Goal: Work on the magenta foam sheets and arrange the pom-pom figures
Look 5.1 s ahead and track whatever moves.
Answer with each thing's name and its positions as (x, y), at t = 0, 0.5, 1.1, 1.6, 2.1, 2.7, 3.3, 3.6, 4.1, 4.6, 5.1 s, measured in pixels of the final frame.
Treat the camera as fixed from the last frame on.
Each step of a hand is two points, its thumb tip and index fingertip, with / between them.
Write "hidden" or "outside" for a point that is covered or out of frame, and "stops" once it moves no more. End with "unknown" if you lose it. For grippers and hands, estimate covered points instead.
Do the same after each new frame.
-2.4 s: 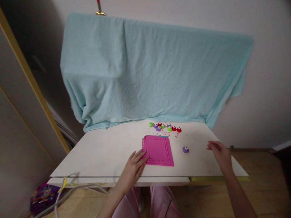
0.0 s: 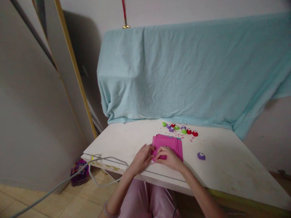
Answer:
narrow punched magenta strip: hidden (162, 166) (161, 169) (172, 171) (168, 173) (177, 177) (184, 181) (188, 182) (213, 168) hidden hidden
left hand: (154, 156)/(156, 152) (154, 156)/(157, 150) (159, 156)/(161, 149) (162, 160)/(161, 148) (161, 159)/(161, 148) (162, 159)/(161, 148) (162, 159)/(162, 148) (162, 159)/(161, 148) (166, 162)/(164, 149) (167, 160)/(167, 160) (155, 149)/(157, 149)
right hand: (155, 162)/(156, 161) (167, 168)/(162, 161) (163, 163)/(164, 163) (171, 164)/(167, 158) (171, 166)/(171, 165) (173, 163)/(172, 163) (181, 168)/(180, 168) (185, 168)/(185, 170) (216, 157)/(213, 155) unknown

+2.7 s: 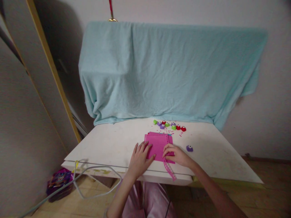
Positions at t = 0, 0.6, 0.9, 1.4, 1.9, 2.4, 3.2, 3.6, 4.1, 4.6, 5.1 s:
magenta sheet with punched border: (157, 145) (157, 146) (157, 146) (158, 146) (156, 142) (162, 141) (164, 148) (167, 150) (167, 151) (170, 162) (200, 157)
narrow punched magenta strip: (169, 169) (176, 172) (179, 172) (200, 156) hidden hidden (212, 148) stops
left hand: (154, 155)/(153, 145) (154, 155)/(154, 145) (154, 155)/(153, 145) (158, 158)/(156, 145) (159, 155)/(159, 156) (148, 146)/(150, 145) (144, 150)/(147, 150) (147, 157)/(149, 156) (148, 157)/(149, 159) (148, 158)/(150, 159) (202, 204)/(205, 204)
right hand: (165, 157)/(164, 157) (172, 161)/(172, 161) (176, 160)/(176, 162) (202, 147)/(199, 146) unknown

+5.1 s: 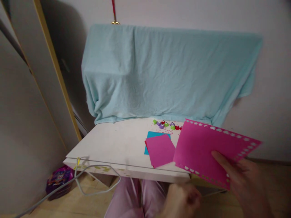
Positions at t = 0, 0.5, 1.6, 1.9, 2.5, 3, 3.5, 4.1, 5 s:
magenta sheet with punched border: (197, 155) (221, 151) (164, 143) (159, 141) stops
left hand: (198, 200)/(201, 200) (173, 166)/(174, 151) (149, 149)/(141, 134) (150, 150)/(153, 147) (154, 155)/(155, 155) (156, 148)/(154, 151) (157, 150)/(155, 152) (157, 152)/(155, 153) (161, 157)/(156, 149)

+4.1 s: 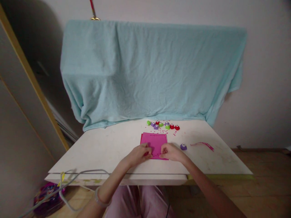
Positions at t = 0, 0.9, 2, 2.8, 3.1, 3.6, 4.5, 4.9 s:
left hand: (152, 156)/(150, 157) (157, 160)/(152, 152) (152, 152)/(149, 149) (154, 155)/(148, 149) (154, 155)/(148, 149) (154, 155)/(148, 149) (147, 155)/(144, 148) (145, 155)/(143, 149)
right hand: (162, 157)/(162, 156) (162, 157)/(162, 156) (160, 154)/(161, 155) (159, 156)/(160, 154) (158, 156)/(161, 154) (158, 156)/(160, 155) (164, 160)/(169, 154) (168, 164)/(171, 157)

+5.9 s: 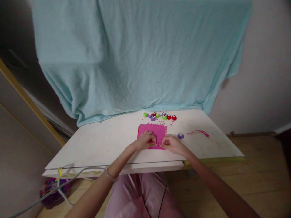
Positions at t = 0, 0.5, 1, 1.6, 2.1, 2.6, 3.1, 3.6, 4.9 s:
left hand: (157, 145)/(155, 144) (156, 146)/(154, 144) (155, 145)/(150, 143) (153, 145)/(148, 140) (142, 144)/(140, 138) (143, 144)/(140, 138) (143, 144)/(140, 138) (143, 142)/(141, 136) (150, 155)/(153, 145)
right hand: (163, 146)/(163, 147) (163, 145)/(164, 146) (164, 145)/(165, 146) (164, 145)/(165, 146) (163, 144)/(160, 141) (159, 149)/(152, 146) (169, 154)/(161, 148) (172, 146)/(167, 139) (162, 147)/(154, 145)

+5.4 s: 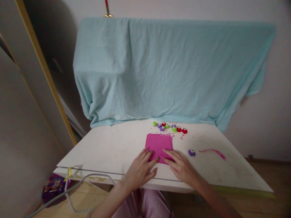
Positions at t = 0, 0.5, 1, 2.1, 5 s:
left hand: (156, 170)/(161, 158) (150, 167)/(158, 159) (149, 167)/(157, 161) (143, 165)/(152, 159) (160, 192)/(172, 181)
right hand: (172, 164)/(163, 159) (173, 164)/(163, 158) (167, 165)/(158, 159) (178, 165)/(173, 161) (178, 166)/(173, 161)

